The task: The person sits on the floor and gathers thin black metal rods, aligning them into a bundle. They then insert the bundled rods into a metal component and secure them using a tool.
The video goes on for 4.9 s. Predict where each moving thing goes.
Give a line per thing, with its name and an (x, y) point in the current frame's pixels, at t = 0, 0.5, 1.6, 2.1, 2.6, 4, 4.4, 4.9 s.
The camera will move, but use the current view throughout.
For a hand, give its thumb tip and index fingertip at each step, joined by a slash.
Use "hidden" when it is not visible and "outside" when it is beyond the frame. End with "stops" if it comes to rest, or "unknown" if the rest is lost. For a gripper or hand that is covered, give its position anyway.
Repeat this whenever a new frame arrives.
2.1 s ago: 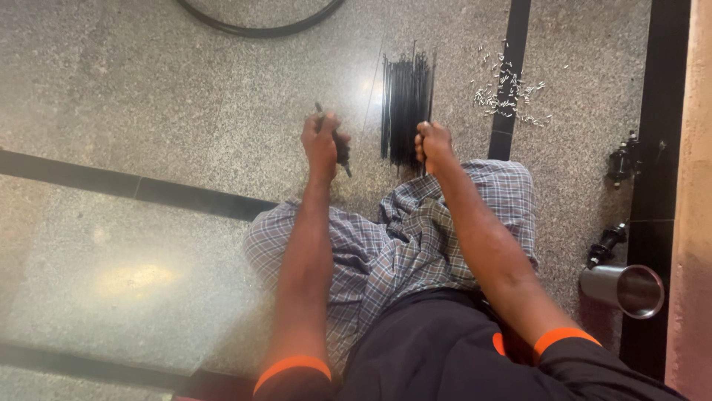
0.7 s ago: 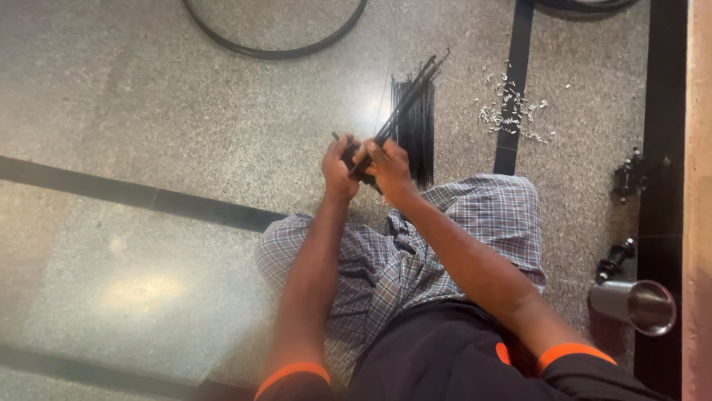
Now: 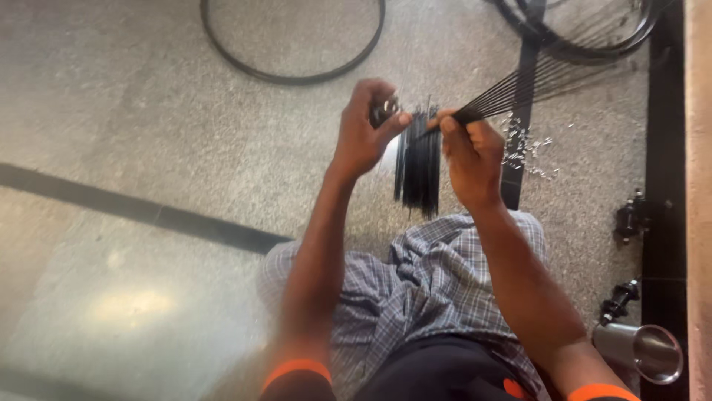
black bicycle wheel hub: (385, 113) (400, 121) (394, 134) (371, 126) (378, 126) stops
small bunch of black spokes: (501, 98) (510, 125) (423, 132) (476, 153) (469, 150) (492, 122) (479, 134) (483, 138)
left hand: (403, 112)/(390, 95) (408, 117)/(410, 104) (399, 118)/(400, 112) (384, 119)/(380, 115) (390, 122)/(387, 115) (382, 115)/(389, 104) stops
right hand: (445, 121)/(437, 119) (443, 123)/(430, 122) (411, 139)/(416, 142) (418, 131)/(411, 126) (411, 130)/(404, 128) (432, 118)/(421, 119) (422, 124)/(412, 124) (424, 126)/(415, 123)

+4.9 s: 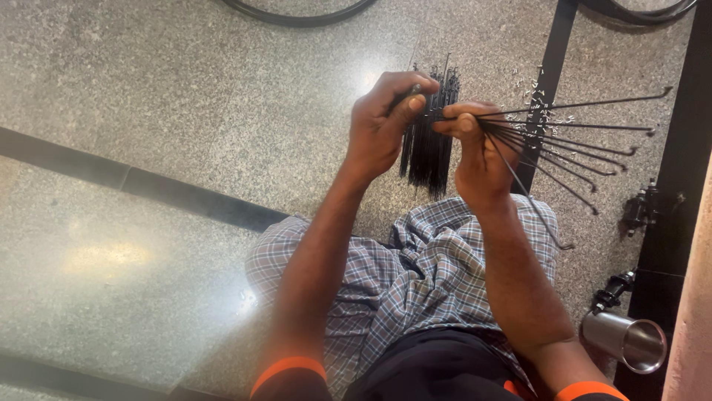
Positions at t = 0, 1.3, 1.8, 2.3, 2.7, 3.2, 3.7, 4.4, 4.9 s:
black bicycle wheel hub: (412, 107) (404, 111) (402, 108) (414, 107) (417, 110) (415, 105) (401, 104) (425, 134) (415, 138)
small bunch of black spokes: (540, 143) (441, 118) (553, 136) (528, 144) (525, 145) (514, 132) (439, 96) (502, 107) (482, 89)
left hand: (421, 99)/(428, 84) (418, 99)/(423, 84) (411, 93)/(415, 79) (429, 102)/(433, 90) (431, 106)/(433, 94) (429, 101)/(431, 88) (416, 98)/(419, 86) (431, 113)/(432, 110) (436, 116)/(429, 108)
right hand: (467, 119)/(453, 112) (431, 129)/(432, 134) (480, 113)/(465, 108) (462, 122)/(448, 113) (458, 124)/(444, 116) (450, 110)/(439, 108) (432, 122)/(437, 130) (452, 122)/(436, 129) (457, 122)/(447, 117)

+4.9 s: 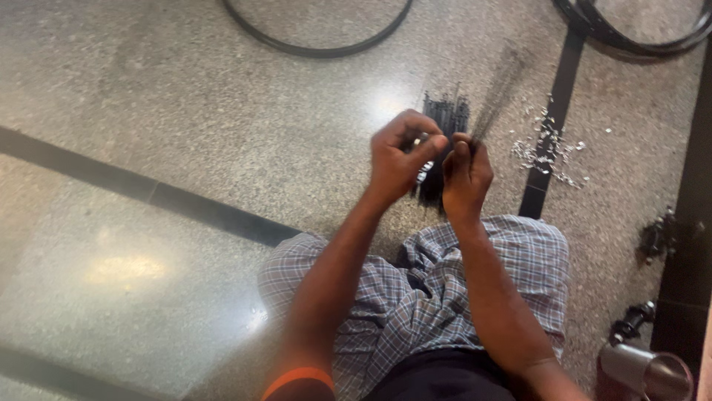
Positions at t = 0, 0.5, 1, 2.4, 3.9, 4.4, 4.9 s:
black bicycle wheel hub: (422, 159) (423, 173) (428, 171) (398, 145) (448, 163) (516, 159) (595, 188)
small bunch of black spokes: (485, 117) (431, 132) (444, 129) (403, 111) (446, 116) (518, 118) (609, 148)
large pile of black spokes: (441, 153) (441, 153) (441, 153) (441, 153) (460, 165) (506, 173) (502, 183)
left hand: (441, 139)/(434, 132) (453, 154)/(451, 121) (442, 127)/(457, 133) (409, 103)/(415, 109) (443, 110)/(452, 112) (521, 113)/(526, 114) (613, 144)/(616, 148)
right hand: (462, 147)/(452, 142) (437, 172)/(429, 160) (439, 168)/(434, 161) (420, 161)/(455, 148) (441, 182)/(437, 158) (458, 177)/(476, 153) (585, 252)/(606, 236)

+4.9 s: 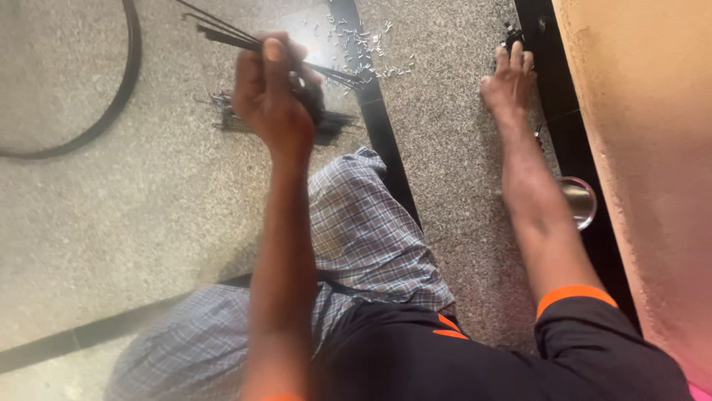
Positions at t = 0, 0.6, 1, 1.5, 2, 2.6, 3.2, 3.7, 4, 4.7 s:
black bicycle wheel hub: (307, 96) (299, 119) (284, 135) (188, 218) (180, 232) (239, 170) (225, 174) (280, 166) (242, 162) (155, 214)
small bunch of black spokes: (273, 51) (262, 82) (248, 105) (197, 188) (170, 211) (223, 137) (226, 150) (278, 126) (220, 121) (90, 189)
black bicycle wheel hub: (508, 45) (484, 92) (420, 134) (43, 262) outside (123, 214) (95, 226) (198, 212) (161, 198) (81, 247)
black bicycle wheel hub: (517, 40) (502, 82) (422, 110) (17, 256) outside (57, 215) (77, 204) (163, 161) (125, 161) (31, 227)
black bicycle wheel hub: (538, 138) (538, 138) (538, 138) (538, 138) (538, 138) (538, 138) (538, 138) (538, 138) (538, 138) (414, 141)
left hand: (268, 46)/(284, 42) (265, 70)/(274, 57) (256, 98)/(252, 70) (136, 179)/(154, 158) (136, 206)/(147, 177) (185, 124)/(203, 114) (192, 145)/(198, 101) (215, 124)/(242, 78) (172, 128)/(182, 63) (21, 215)/(56, 174)
right hand: (491, 83)/(500, 50) (476, 100)/(499, 76) (429, 95)/(433, 71) (150, 181)/(127, 115) (172, 202)/(110, 175) (219, 116)/(216, 112) (204, 131)/(188, 99) (238, 80)/(248, 61) (460, 87)/(488, 61) (408, 135)/(425, 104)

